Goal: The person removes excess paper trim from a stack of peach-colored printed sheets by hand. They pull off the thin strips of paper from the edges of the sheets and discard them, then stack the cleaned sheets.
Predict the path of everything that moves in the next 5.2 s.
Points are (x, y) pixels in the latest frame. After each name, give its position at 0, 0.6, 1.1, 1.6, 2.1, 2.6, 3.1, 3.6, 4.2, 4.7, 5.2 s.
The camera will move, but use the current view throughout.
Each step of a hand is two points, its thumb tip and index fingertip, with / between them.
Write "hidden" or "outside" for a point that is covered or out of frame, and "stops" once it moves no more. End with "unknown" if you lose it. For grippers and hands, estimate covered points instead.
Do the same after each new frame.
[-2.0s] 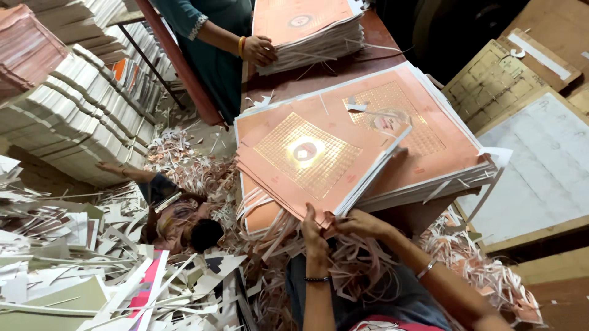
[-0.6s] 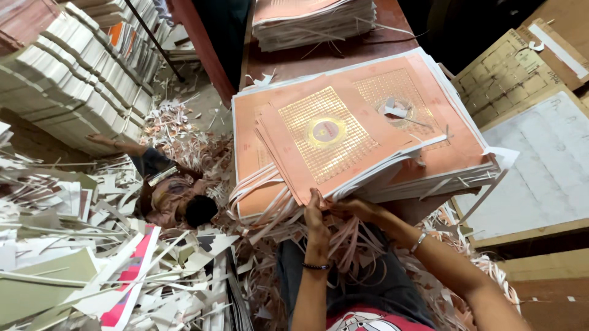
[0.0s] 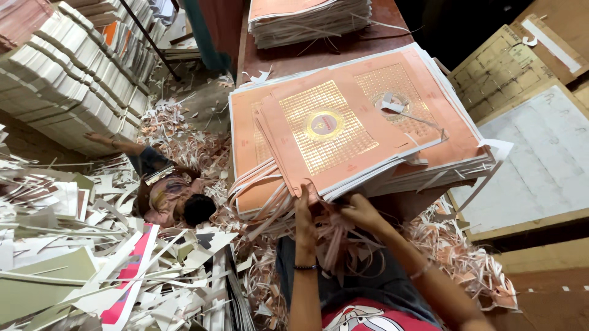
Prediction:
left hand: (302, 185)/(319, 196) (299, 159)/(288, 157) (330, 173)/(334, 168) (331, 169)/(333, 174) (331, 168)/(331, 174) (334, 174)/(334, 174) (334, 177)/(334, 175) (338, 196)/(342, 176) (334, 194)/(344, 180) (335, 195)/(343, 180) (324, 198)/(324, 154)
right hand: (334, 206)/(329, 203) (305, 184)/(306, 157) (355, 177)/(349, 162) (345, 193)/(341, 171) (382, 201)/(369, 192) (356, 184)/(364, 179) (347, 198)/(363, 195) (350, 192)/(346, 191) (352, 200)/(348, 197) (358, 228)/(348, 227) (363, 211)/(363, 216)

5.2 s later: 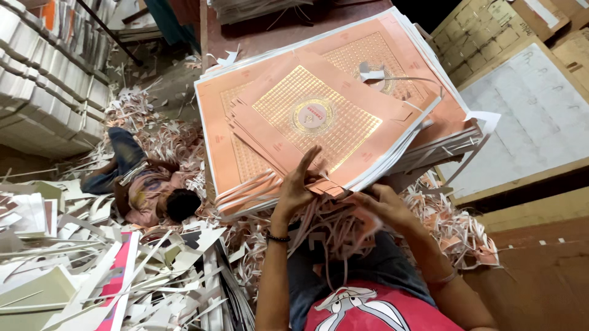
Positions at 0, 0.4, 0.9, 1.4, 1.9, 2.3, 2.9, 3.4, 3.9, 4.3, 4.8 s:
bundle of peach printed sheets: (318, 120) (313, 116) (318, 120) (314, 117) (303, 110) (304, 110) (301, 108) (301, 106) (300, 106) (301, 105) (303, 101)
left hand: (316, 190)/(312, 145) (318, 182)/(305, 140) (330, 187)/(320, 153) (316, 174)/(321, 162) (310, 155)/(305, 157) (313, 158)/(308, 161) (313, 159)/(307, 156) (294, 127)/(301, 133) (276, 119)/(283, 139) (271, 117)/(283, 140) (277, 123)/(287, 141)
right hand: (358, 200)/(357, 204) (404, 293)/(396, 279) (333, 183)/(337, 185) (347, 178)/(352, 142) (312, 146)/(307, 133) (311, 138)/(312, 138) (326, 128)/(327, 130) (295, 135)/(304, 124) (296, 125)/(313, 131) (304, 128)/(315, 138) (311, 138)/(317, 151)

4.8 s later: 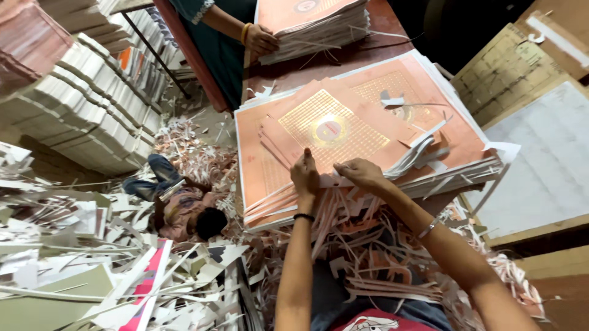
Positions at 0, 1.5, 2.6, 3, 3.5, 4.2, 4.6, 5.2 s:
bundle of peach printed sheets: (331, 132) (339, 139) (338, 140) (333, 139) (335, 138) (334, 140) (341, 148) (344, 153)
left hand: (307, 150)/(314, 167) (313, 152)/(319, 165) (298, 159)/(308, 170) (278, 163)/(296, 176) (250, 165)/(271, 173) (245, 163)/(267, 170) (242, 162)/(264, 169) (240, 160)/(260, 165)
right hand: (337, 166)/(341, 179) (347, 177)/(350, 191) (407, 163)/(410, 184) (385, 164)/(390, 186) (469, 188)/(468, 209) (374, 180)/(369, 173) (377, 180)/(374, 179) (396, 195)/(386, 217)

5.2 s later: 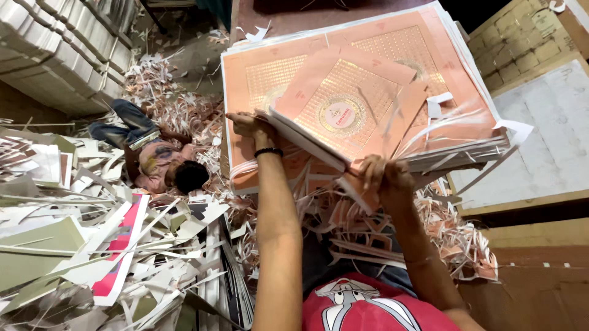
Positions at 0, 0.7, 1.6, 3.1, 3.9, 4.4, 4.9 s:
bundle of peach printed sheets: (341, 114) (341, 116) (344, 95) (358, 94) (368, 94) (368, 93) (367, 86)
bunch of paper trim strips: hidden hidden hidden hidden (431, 164) (373, 184) (367, 167)
left hand: (224, 115)/(247, 122) (245, 110)/(263, 124) (304, 120)/(306, 123) (328, 143)/(350, 150) (324, 141)/(349, 151) (343, 150)/(358, 134) (354, 156)/(352, 129)
right hand: (395, 165)/(381, 186) (347, 215)/(346, 185) (345, 208)/(342, 192) (357, 163)/(370, 165) (396, 169)/(383, 170) (366, 183)/(375, 166) (375, 145)/(380, 132)

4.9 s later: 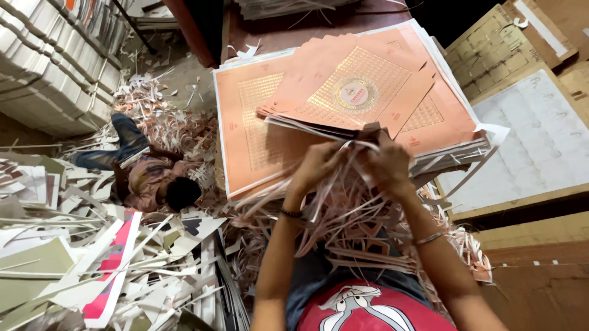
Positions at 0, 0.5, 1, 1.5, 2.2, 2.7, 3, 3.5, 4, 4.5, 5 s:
bundle of peach printed sheets: (353, 93) (350, 89) (351, 87) (349, 89) (345, 92) (343, 93) (342, 89) (345, 89) (342, 87) (346, 89) (333, 87)
bunch of paper trim strips: (357, 170) (354, 168) (338, 151) (395, 155) hidden hidden hidden hidden hidden hidden hidden
left hand: (345, 159)/(341, 134) (344, 127)/(329, 124) (342, 113)/(328, 126) (336, 111)/(324, 128) (328, 109)/(319, 125) (327, 111)/(319, 124) (323, 106)/(316, 121) (323, 106)/(316, 122) (322, 106)/(315, 121) (328, 106)/(320, 121) (316, 47)/(305, 71)
right hand: (364, 148)/(368, 136) (371, 152)/(371, 150) (353, 122)/(352, 127) (383, 126)/(375, 135) (333, 145)/(346, 119) (374, 127)/(369, 123) (382, 197)/(371, 193) (350, 150)/(365, 130) (333, 131)/(341, 136) (393, 175)/(383, 179) (387, 150)/(346, 148)

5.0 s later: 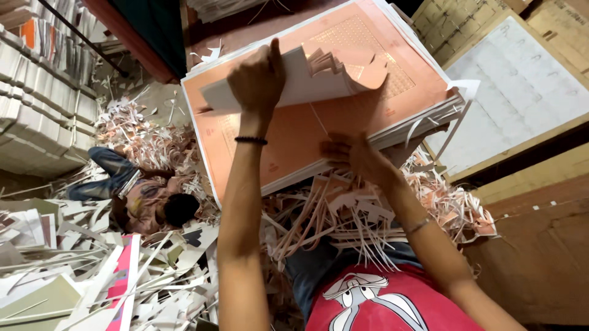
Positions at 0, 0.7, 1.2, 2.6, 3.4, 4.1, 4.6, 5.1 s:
bundle of peach printed sheets: (299, 78) (320, 129) (320, 138) (335, 155) (319, 92) (300, 109) (302, 106) (293, 89)
left hand: (274, 41)/(269, 67) (218, 164)/(214, 165) (275, 193)/(268, 194) (241, 226)/(238, 203) (231, 125)/(231, 116) (215, 143)/(211, 140) (220, 137)/(213, 126) (210, 130)/(204, 134)
right hand: (364, 132)/(325, 137) (372, 137)/(354, 144) (371, 146)/(368, 129) (421, 167)/(410, 156) (417, 80)/(415, 69) (393, 67)/(396, 35) (385, 74)/(386, 44) (390, 71)/(396, 69)

